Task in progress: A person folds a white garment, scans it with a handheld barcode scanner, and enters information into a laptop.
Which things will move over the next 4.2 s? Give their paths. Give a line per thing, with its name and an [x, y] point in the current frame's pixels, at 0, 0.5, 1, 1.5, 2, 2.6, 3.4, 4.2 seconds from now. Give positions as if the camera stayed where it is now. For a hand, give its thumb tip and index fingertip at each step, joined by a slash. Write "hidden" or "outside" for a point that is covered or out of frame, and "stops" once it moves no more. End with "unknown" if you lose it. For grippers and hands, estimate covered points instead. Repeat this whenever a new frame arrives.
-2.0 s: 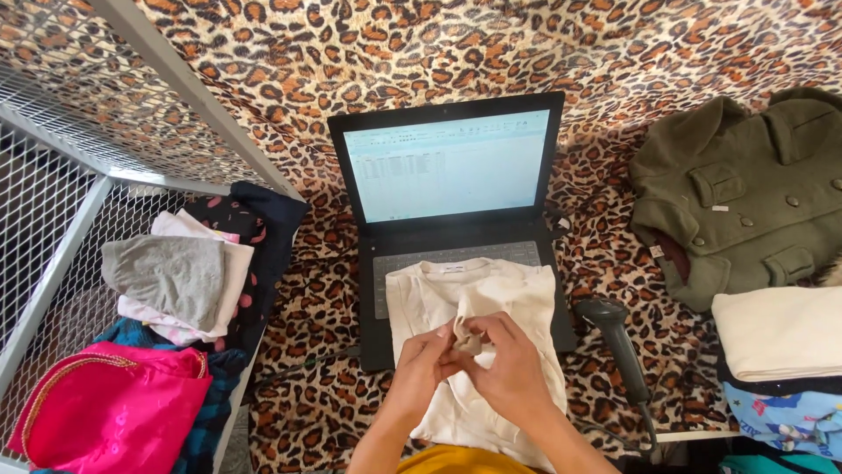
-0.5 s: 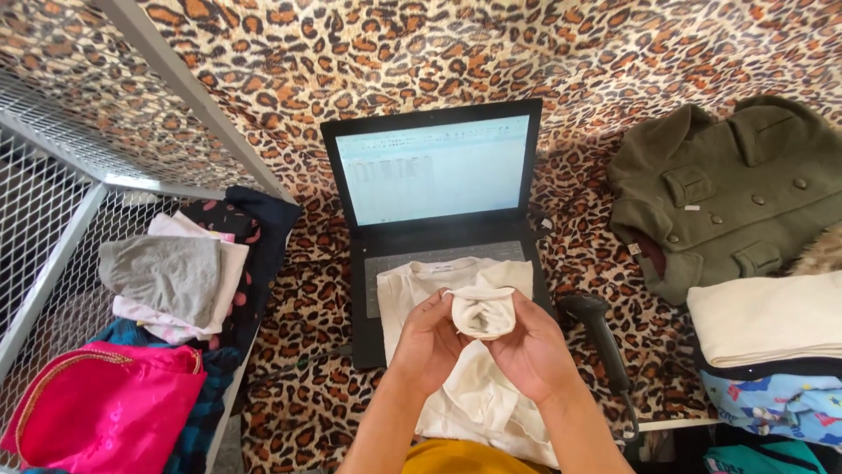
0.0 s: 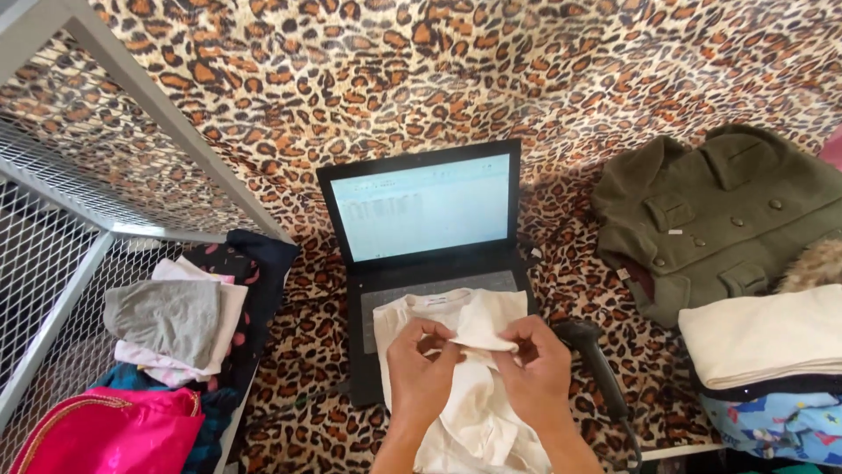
left hand: [451, 341]/[453, 340] [470, 348]/[460, 329] [452, 326]/[464, 337] [481, 337]/[479, 354] [475, 335]/[460, 348] [374, 360]/[371, 358] [457, 349]/[454, 319] [447, 342]/[445, 318]
right hand: [497, 347]/[504, 343] [470, 347]/[473, 316] [492, 325]/[481, 344] [502, 325]/[492, 340] [490, 338]/[488, 331] [496, 341]/[520, 296] [516, 331]/[503, 307] [485, 352]/[482, 340]

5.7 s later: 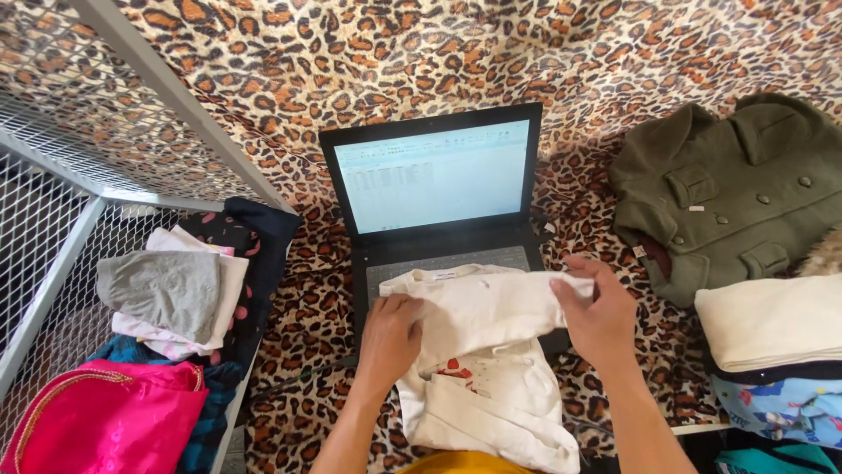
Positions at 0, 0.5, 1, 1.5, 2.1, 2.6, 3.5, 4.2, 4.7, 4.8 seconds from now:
white long-sleeved shirt: [471, 355] [462, 354] [459, 353] [465, 353] [471, 355] [460, 360] [457, 325] [457, 319] [472, 326] [472, 337]
left hand: [417, 322]/[423, 305] [413, 316]/[393, 296] [416, 338]/[417, 323] [385, 314]/[396, 319] [407, 331]/[409, 305] [448, 425]/[435, 388] [401, 315]/[386, 284] [408, 327]/[378, 299] [448, 315]/[446, 293] [442, 319]/[417, 285]
right hand: [561, 281]/[569, 262] [457, 320]/[463, 290] [467, 313]/[483, 306] [388, 375]/[397, 323] [412, 385]/[411, 340] [515, 467]/[514, 409] [520, 307]/[527, 284] [505, 310]/[531, 284] [480, 339]/[498, 310] [482, 343]/[491, 313]

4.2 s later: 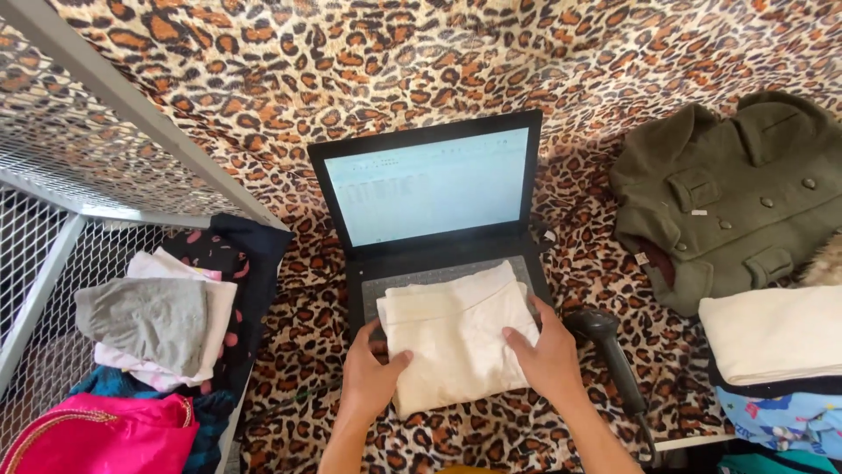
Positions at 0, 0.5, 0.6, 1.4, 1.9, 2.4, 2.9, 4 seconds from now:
white long-sleeved shirt: [458, 338] [474, 347] [475, 358] [447, 352] [450, 354] [457, 347] [464, 345] [457, 348]
black handheld barcode scanner: [610, 349] [610, 349] [610, 349] [610, 349] [610, 349] [610, 349] [614, 347] [585, 376]
left hand: [407, 350]/[375, 320] [450, 339]/[447, 314] [444, 346]/[416, 308] [459, 369]/[448, 324] [422, 407]/[426, 359] [415, 338]/[405, 309] [454, 376]/[425, 325] [452, 388]/[389, 319]
right hand: [507, 328]/[533, 298] [482, 360]/[500, 326] [486, 366]/[493, 330] [450, 366]/[449, 319] [487, 405]/[479, 337] [487, 328]/[494, 285] [587, 348]/[627, 338] [575, 409]/[567, 350]

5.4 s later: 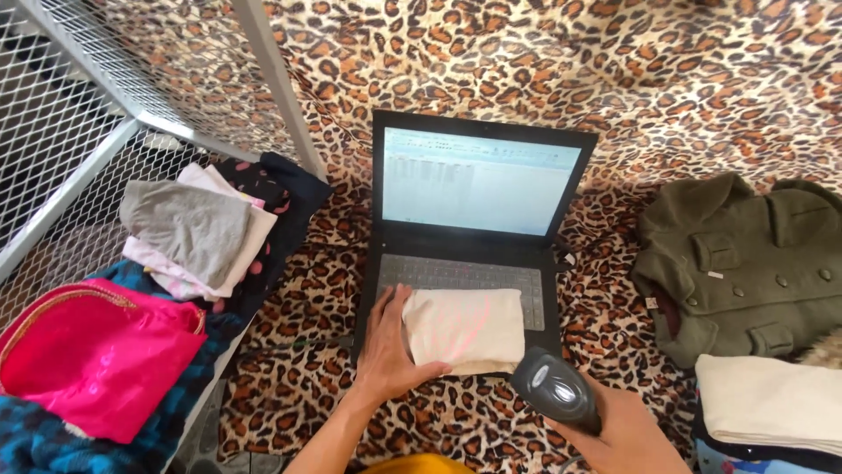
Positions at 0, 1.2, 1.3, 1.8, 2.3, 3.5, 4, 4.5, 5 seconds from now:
black handheld barcode scanner: [563, 395] [593, 403] [587, 402] [546, 391] [577, 404] [559, 324] [567, 333] stops
left hand: [448, 364]/[407, 289] [448, 366]/[409, 289] [448, 366]/[409, 289] [448, 365]/[408, 289] [448, 366]/[409, 289] [422, 369]/[447, 336] [409, 357]/[437, 333] [425, 383]/[429, 341] [421, 312]/[399, 282]
right hand: [555, 421]/[556, 369] [581, 424]/[587, 379] [575, 426]/[575, 391] [531, 414]/[531, 372] [566, 429]/[571, 377] [545, 325]/[554, 326] [537, 359]/[511, 322] [499, 382]/[492, 351] [539, 324]/[566, 304]

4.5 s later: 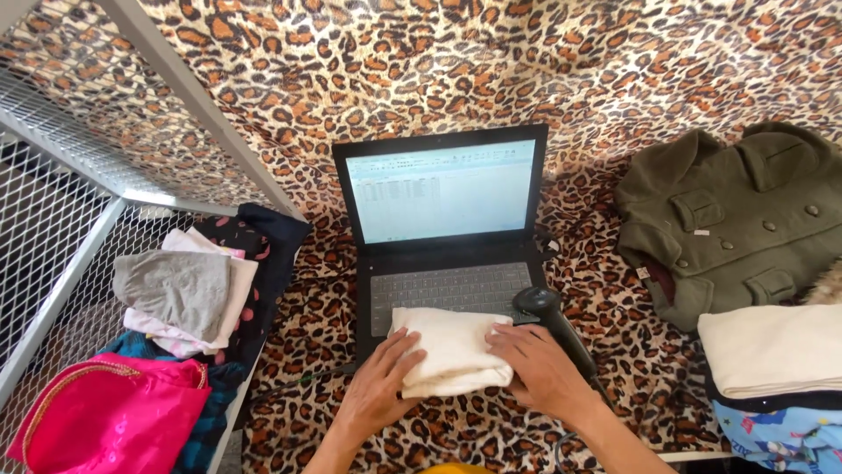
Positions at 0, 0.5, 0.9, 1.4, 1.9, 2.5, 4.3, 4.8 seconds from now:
white long-sleeved shirt: [453, 350] [446, 337] [442, 331] [440, 331] [441, 328] [443, 329] [460, 333] [451, 332]
black handheld barcode scanner: [555, 324] [547, 319] [559, 315] [531, 369] [529, 373] [570, 389] [573, 407] [514, 385]
left hand: [429, 395]/[423, 352] [410, 326]/[387, 301] [398, 293]/[399, 279] [392, 285]/[403, 279] [393, 284]/[405, 278] [396, 281]/[408, 277] [448, 274]/[451, 250] [378, 275]/[421, 267]
right hand: [501, 380]/[487, 350] [526, 316]/[550, 291] [544, 323]/[552, 344] [523, 394]/[528, 364] [525, 398]/[523, 354] [560, 411]/[562, 374] [571, 403]/[574, 381] [500, 405]/[511, 404]

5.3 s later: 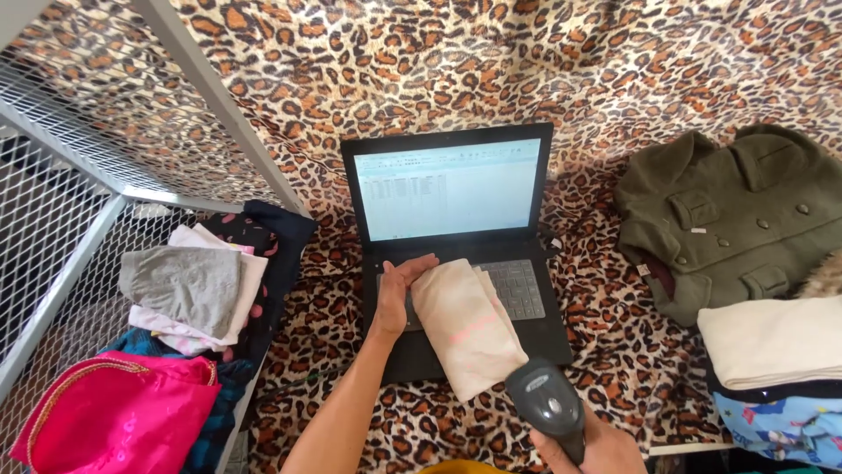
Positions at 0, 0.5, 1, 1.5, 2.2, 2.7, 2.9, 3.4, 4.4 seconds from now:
black handheld barcode scanner: [551, 408] [547, 427] [549, 364] [549, 299] [553, 311] [553, 311] [553, 311] [553, 311] [538, 335]
left hand: [386, 265]/[434, 261] [389, 264]/[437, 260] [429, 294]/[429, 273] [476, 328]/[418, 296] [470, 335]/[426, 305] [470, 347]/[451, 323] [467, 344]/[450, 324] [424, 354]/[408, 336] [397, 302]/[404, 291]
right hand: [538, 430]/[549, 406] [530, 441]/[545, 420] [530, 380]/[537, 385] [534, 298]/[550, 309] [477, 367]/[499, 355] [463, 398]/[477, 335] [484, 376]/[480, 348] [522, 354]/[515, 347] [529, 347]/[531, 357]

